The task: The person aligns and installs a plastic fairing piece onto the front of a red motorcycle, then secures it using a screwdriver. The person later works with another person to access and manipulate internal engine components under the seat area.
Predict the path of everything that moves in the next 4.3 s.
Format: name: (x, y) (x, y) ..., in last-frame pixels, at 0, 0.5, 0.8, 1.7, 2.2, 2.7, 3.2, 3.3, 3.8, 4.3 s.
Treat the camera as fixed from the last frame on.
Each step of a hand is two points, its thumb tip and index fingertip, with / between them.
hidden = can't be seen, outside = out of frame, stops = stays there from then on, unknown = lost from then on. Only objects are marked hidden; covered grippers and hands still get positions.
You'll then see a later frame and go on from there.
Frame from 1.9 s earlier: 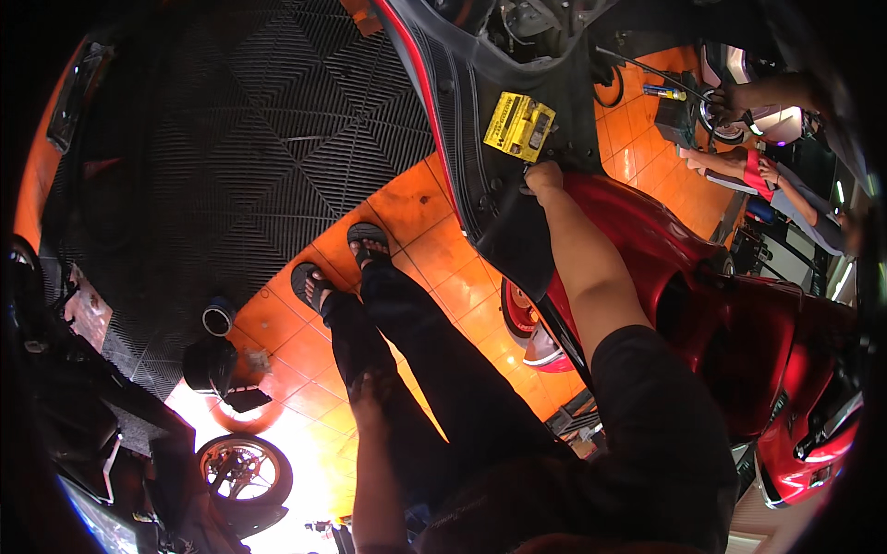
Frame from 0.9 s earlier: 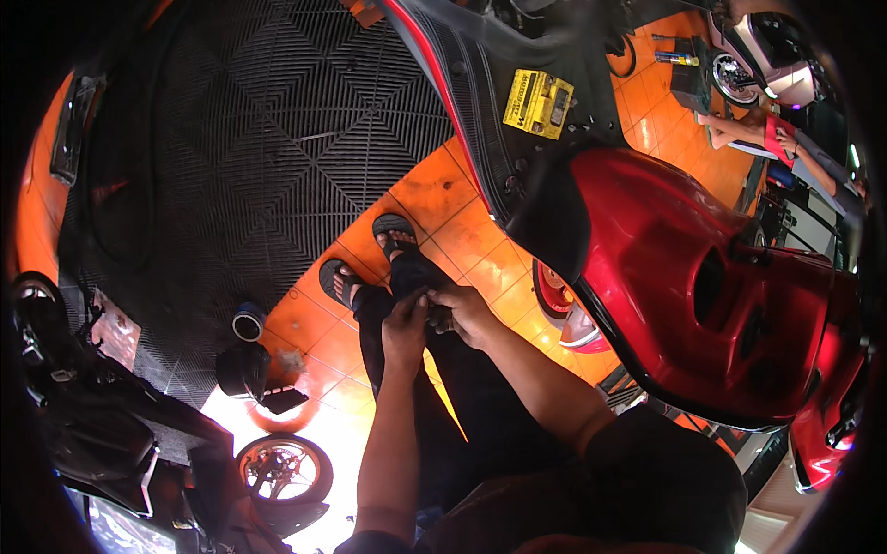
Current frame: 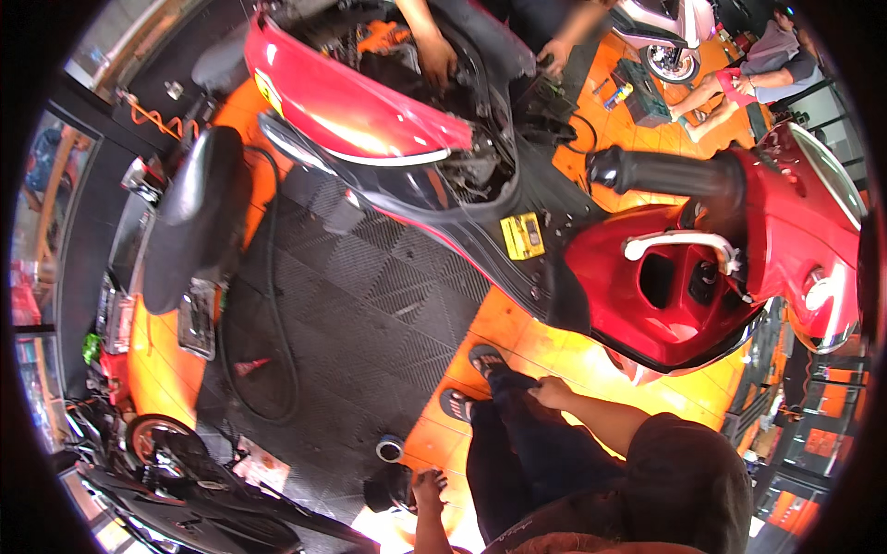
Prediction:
left hand: (430, 471)/(434, 471) (332, 389)/(334, 390) (241, 155)/(250, 164) (292, 26)/(286, 26) (289, 31)/(281, 31) (243, 15)/(252, 15) (230, 22)/(239, 18) (225, 22)/(234, 19) (249, 21)/(257, 22) (259, 21)/(265, 22)
right hand: (527, 391)/(536, 390) (524, 378)/(533, 388) (527, 347)/(529, 353) (516, 235)/(516, 246) (454, 136)/(463, 165) (455, 177)/(443, 185) (429, 250)/(433, 250) (444, 229)/(452, 227) (443, 168)/(444, 151) (439, 168)/(449, 150)

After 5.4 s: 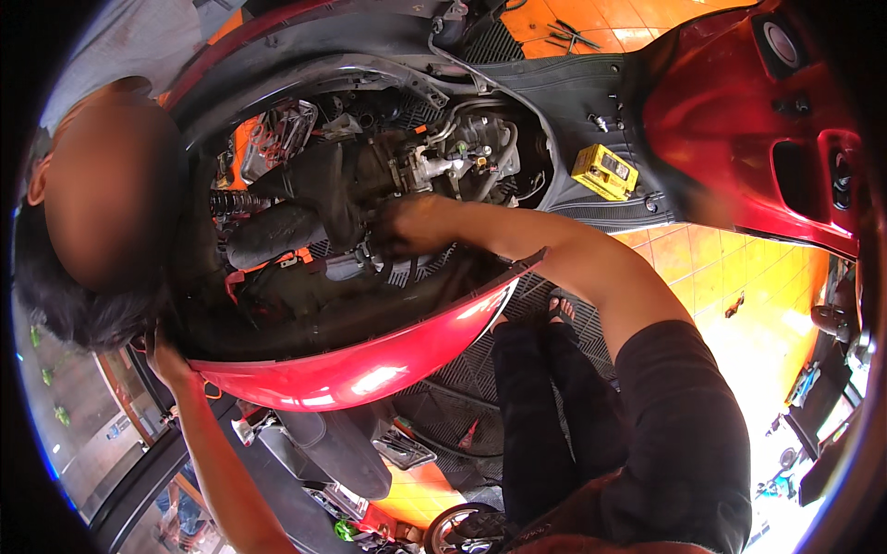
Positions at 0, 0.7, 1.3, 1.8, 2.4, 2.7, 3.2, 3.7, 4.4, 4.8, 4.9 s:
right hand: (394, 251)/(384, 232) (476, 172)/(453, 146) (454, 168)/(451, 141) (459, 168)/(456, 152) (449, 171)/(445, 151) (446, 170)/(451, 161) (437, 154)/(440, 140) (544, 236)/(547, 229) (568, 343)/(575, 341) (560, 338)/(565, 332) (559, 343)/(564, 339)

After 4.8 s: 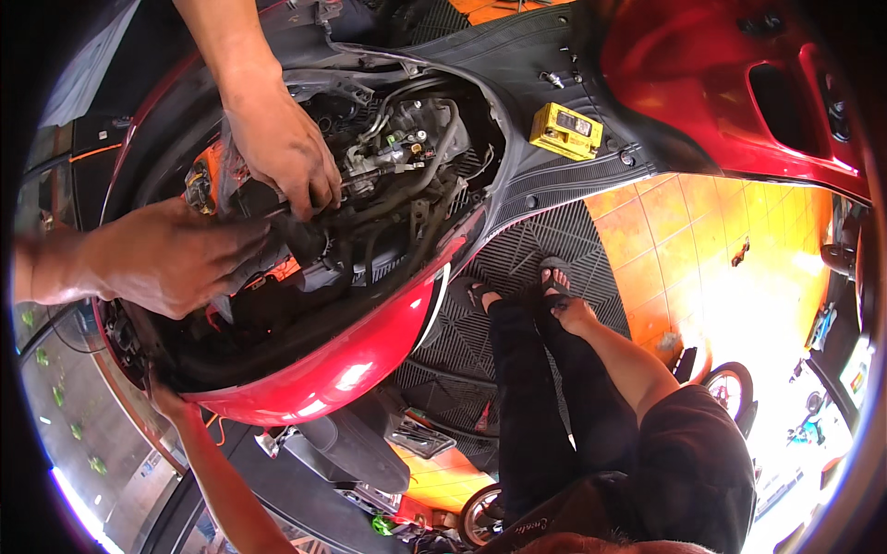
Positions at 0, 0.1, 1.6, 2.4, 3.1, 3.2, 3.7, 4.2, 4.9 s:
right hand: (553, 312)/(559, 305) (552, 318)/(559, 312) (552, 329)/(558, 325) (551, 331)/(556, 326) (558, 328)/(563, 324) (560, 325)/(564, 321) (439, 159)/(441, 133) (389, 154)/(402, 133) (407, 146)/(405, 136)

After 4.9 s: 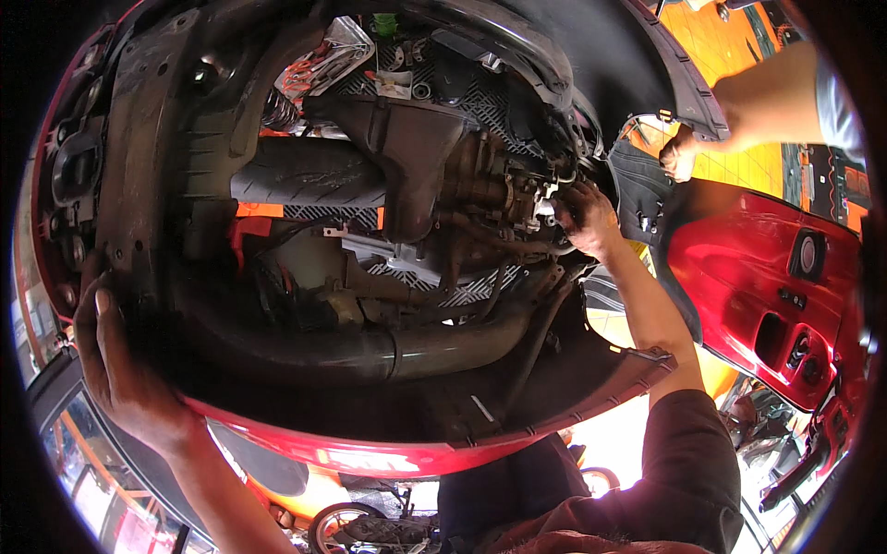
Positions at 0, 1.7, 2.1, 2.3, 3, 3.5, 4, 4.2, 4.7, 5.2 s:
right hand: (559, 207)/(559, 195) (599, 284)/(608, 268) (570, 301)/(577, 278) (567, 292)/(571, 276) (569, 295)/(569, 282) (568, 293)/(571, 273) (597, 267)/(595, 243) (584, 209)/(575, 175) (541, 194)/(538, 165) (606, 310)/(621, 279)

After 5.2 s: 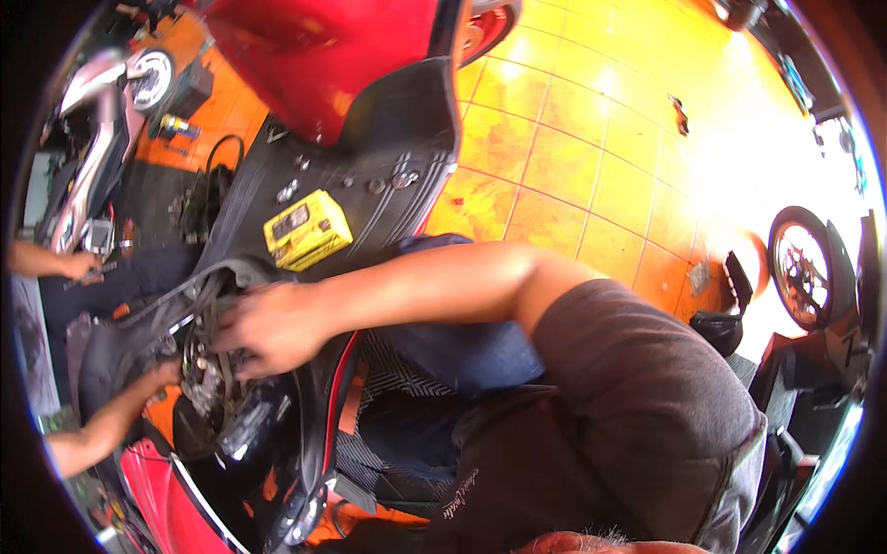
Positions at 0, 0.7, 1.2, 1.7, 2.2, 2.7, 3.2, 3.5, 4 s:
left hand: (170, 507)/(164, 504) (146, 538)/(140, 529) (145, 551)/(138, 542) outside/(165, 551) (236, 411)/(222, 401) (401, 388)/(391, 382) outside outside outside
right hand: (256, 372)/(226, 344) (587, 307)/(590, 302) (535, 278)/(525, 252) (476, 346)/(474, 342) (574, 248)/(579, 247) (620, 196)/(620, 198) (724, 206)/(721, 217) (666, 33)/(666, 40) outside

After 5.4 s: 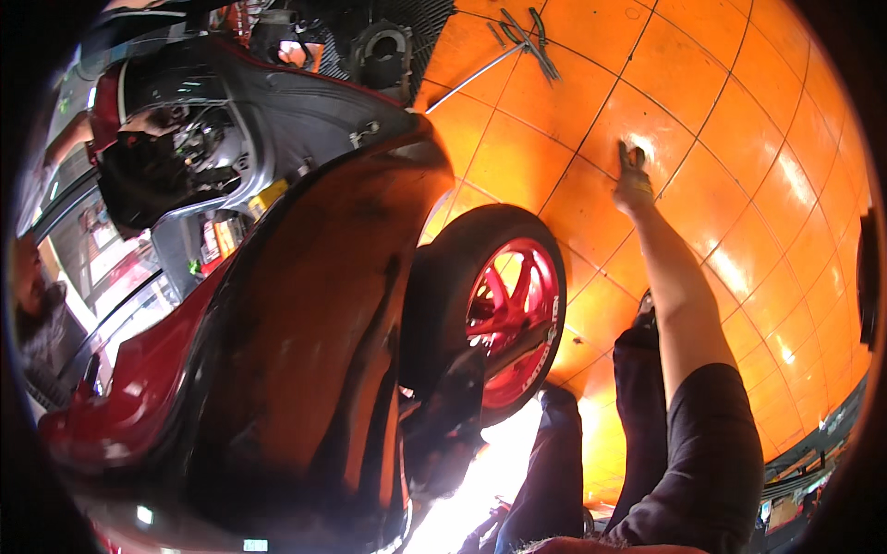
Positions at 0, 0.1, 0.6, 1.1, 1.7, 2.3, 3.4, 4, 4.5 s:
blue-handled screwdriver: (625, 159) (648, 216) outside outside outside outside outside outside outside
small metal screw: hidden hidden hidden hidden outside (161, 537) (158, 521) (159, 522) (160, 528)
left hand: (462, 445)/(470, 431) (471, 441)/(480, 428) outside outside (195, 553)/outside (174, 536)/(167, 541) (172, 527)/(159, 518) (171, 527)/(157, 519) (175, 533)/(160, 527)
right hand: (625, 188)/(618, 150) (647, 224)/(643, 189) outside outside outside outside outside outside outside

